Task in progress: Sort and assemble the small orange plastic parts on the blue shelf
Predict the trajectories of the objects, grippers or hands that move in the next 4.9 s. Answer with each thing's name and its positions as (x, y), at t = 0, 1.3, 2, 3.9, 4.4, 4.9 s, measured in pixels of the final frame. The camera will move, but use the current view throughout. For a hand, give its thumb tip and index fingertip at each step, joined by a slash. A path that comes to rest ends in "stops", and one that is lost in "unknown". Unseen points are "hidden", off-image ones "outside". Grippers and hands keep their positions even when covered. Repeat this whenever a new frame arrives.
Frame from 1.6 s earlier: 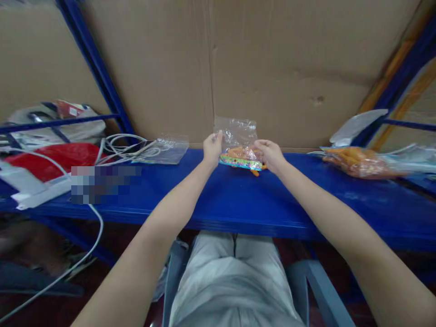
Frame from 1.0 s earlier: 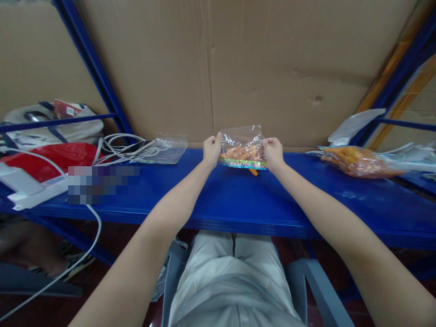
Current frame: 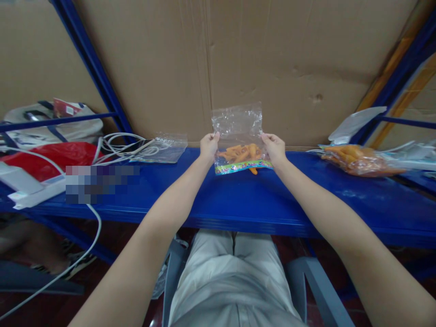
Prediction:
clear plastic bag with colorful header: (239, 139) (245, 147) (265, 126) hidden (163, 146) (163, 146)
left hand: (218, 132)/(216, 138) (226, 128)/(224, 134) (253, 161)/(264, 142) unknown
right hand: (257, 132)/(261, 137) (262, 135)/(270, 139) (283, 129)/(286, 130) (242, 162)/(239, 153) (239, 162)/(239, 150) (300, 133)/(295, 132)

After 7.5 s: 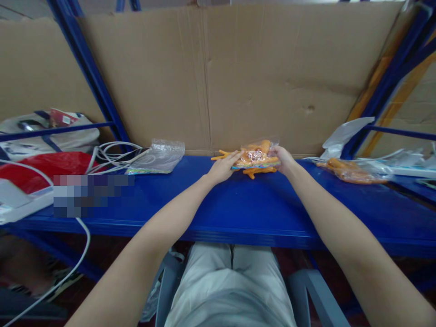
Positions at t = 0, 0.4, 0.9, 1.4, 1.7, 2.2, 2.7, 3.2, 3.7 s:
clear plastic bag with colorful header: (258, 156) (260, 149) (265, 142) (262, 143) (264, 131) (260, 117) (259, 116) (253, 108) (246, 121)
left hand: (238, 167)/(243, 152) (242, 152)/(246, 149) (250, 128)/(253, 125) (247, 139)/(245, 137) (247, 121)/(249, 123) (232, 99)/(236, 100) (232, 141)/(239, 113) (223, 147)/(240, 133) (208, 148)/(223, 133)
right hand: (266, 151)/(268, 149) (271, 148)/(272, 144) (275, 133)/(280, 136) (274, 129)/(282, 131) (279, 111)/(284, 119) (281, 99)/(284, 105) (250, 142)/(254, 142) (248, 153)/(241, 156) (246, 160)/(234, 155)

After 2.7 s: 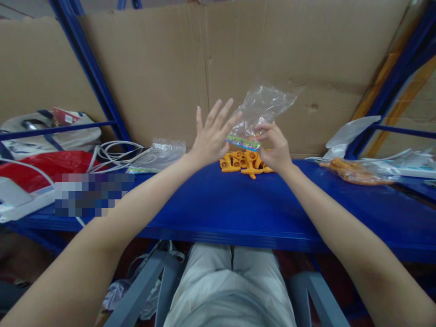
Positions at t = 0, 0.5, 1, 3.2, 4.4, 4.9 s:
clear plastic bag with colorful header: (260, 114) (254, 106) (247, 119) (160, 154) stops
clear plastic bag with colorful header: (360, 172) (360, 172) (360, 172) (360, 172) (362, 173) (331, 167)
left hand: (233, 140)/(240, 111) (224, 146)/(241, 132) (208, 148)/(224, 132) (201, 164)/(203, 160) (227, 173)/(227, 170) (227, 173)/(228, 170)
right hand: (251, 141)/(255, 142) (248, 152)/(242, 156) (246, 159)/(234, 154) (240, 172)/(232, 169) (345, 170)/(340, 160) unknown

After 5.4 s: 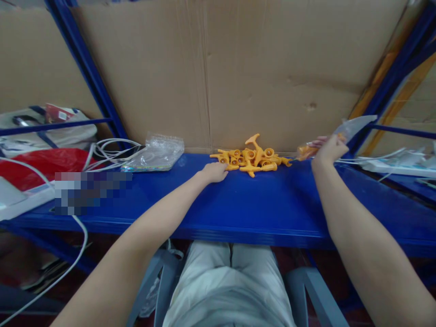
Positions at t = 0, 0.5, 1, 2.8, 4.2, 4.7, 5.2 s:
clear plastic bag with colorful header: (297, 158) (262, 150) (257, 143) (238, 123) (159, 149) stops
left hand: (227, 171)/(225, 169) (234, 166)/(236, 144) (227, 145)/(239, 127) (220, 120)/(217, 117) (145, 149)/(132, 147) (165, 155)/(164, 153) (178, 159)/(172, 160)

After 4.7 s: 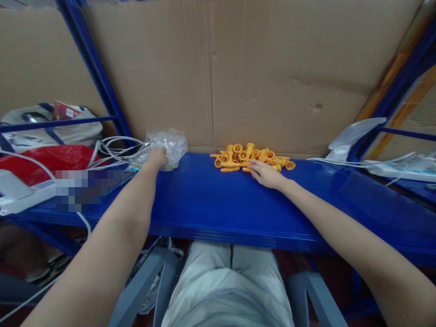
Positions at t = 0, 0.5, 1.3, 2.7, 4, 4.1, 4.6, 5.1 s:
left hand: (168, 154)/(167, 152) (181, 158)/(175, 159) (223, 154)/(224, 156) (220, 155)/(223, 153) (228, 150)/(234, 146) (227, 151)/(232, 149) (228, 154)/(232, 151) (230, 154)/(233, 154)
right hand: (250, 171)/(242, 167) (250, 171)/(242, 167) (244, 169)/(244, 170) (248, 164)/(240, 157) (241, 146)/(246, 155) (241, 148)/(246, 155) (245, 141)/(250, 157) (243, 147)/(251, 153)

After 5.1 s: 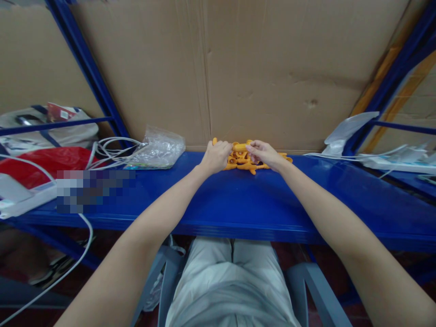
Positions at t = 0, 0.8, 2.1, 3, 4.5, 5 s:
small orange plastic part: (215, 143) (215, 143) hidden (201, 147) (195, 156) (190, 153)
small orange plastic part: (241, 147) (242, 148) hidden (301, 156) stops
left hand: (228, 152)/(230, 152) (229, 153)/(231, 152) (235, 157)/(234, 159) (200, 148)/(198, 144) (198, 166)/(197, 155) (193, 158)/(190, 159)
right hand: (240, 145)/(248, 150) (245, 154)/(241, 144) (246, 155)/(241, 152) (298, 155)/(299, 155) (293, 163)/(291, 160) (293, 163)/(291, 160)

